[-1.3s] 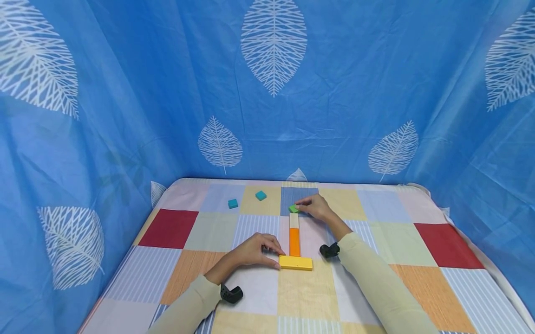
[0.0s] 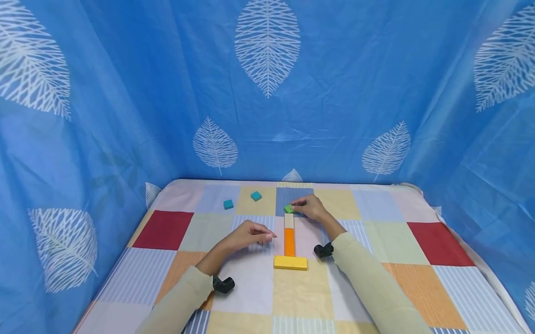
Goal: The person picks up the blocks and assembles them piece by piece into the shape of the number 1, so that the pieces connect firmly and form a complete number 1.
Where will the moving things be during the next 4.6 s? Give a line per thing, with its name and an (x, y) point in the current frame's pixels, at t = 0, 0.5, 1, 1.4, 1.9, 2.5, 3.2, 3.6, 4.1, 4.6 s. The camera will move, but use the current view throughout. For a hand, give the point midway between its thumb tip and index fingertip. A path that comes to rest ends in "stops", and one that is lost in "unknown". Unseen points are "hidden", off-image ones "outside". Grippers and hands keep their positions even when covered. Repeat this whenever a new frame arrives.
small teal square block: (256, 196) (256, 196) (256, 196) (256, 196) (257, 196) (257, 196) (259, 198) (263, 200) (271, 207) (276, 210)
left hand: (274, 238) (264, 216) (262, 202) (259, 191) (259, 196) (258, 197) (260, 200) (266, 203) (274, 209) (279, 212)

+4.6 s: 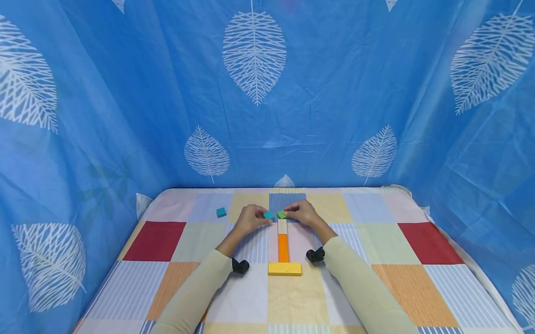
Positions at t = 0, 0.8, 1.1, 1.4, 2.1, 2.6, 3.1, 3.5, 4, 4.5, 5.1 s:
left hand: (272, 217) (272, 219) (272, 220) (273, 219) (274, 219) (274, 219) (274, 218) (270, 215) (254, 204) (232, 202) (220, 210)

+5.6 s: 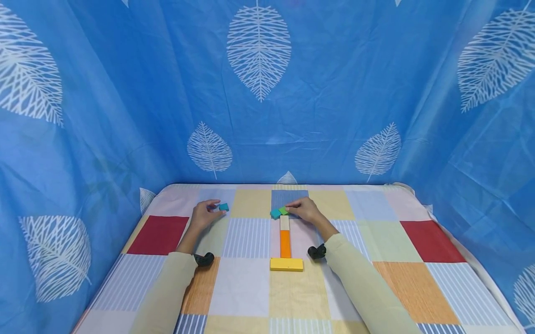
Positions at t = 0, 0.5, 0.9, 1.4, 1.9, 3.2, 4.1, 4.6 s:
small teal square block: (223, 207) (224, 207) (224, 207) (226, 208) (227, 206) (248, 213) (263, 218) (268, 220)
left hand: (223, 207) (223, 208) (223, 209) (225, 210) (227, 207) (249, 215) (264, 220) (269, 221)

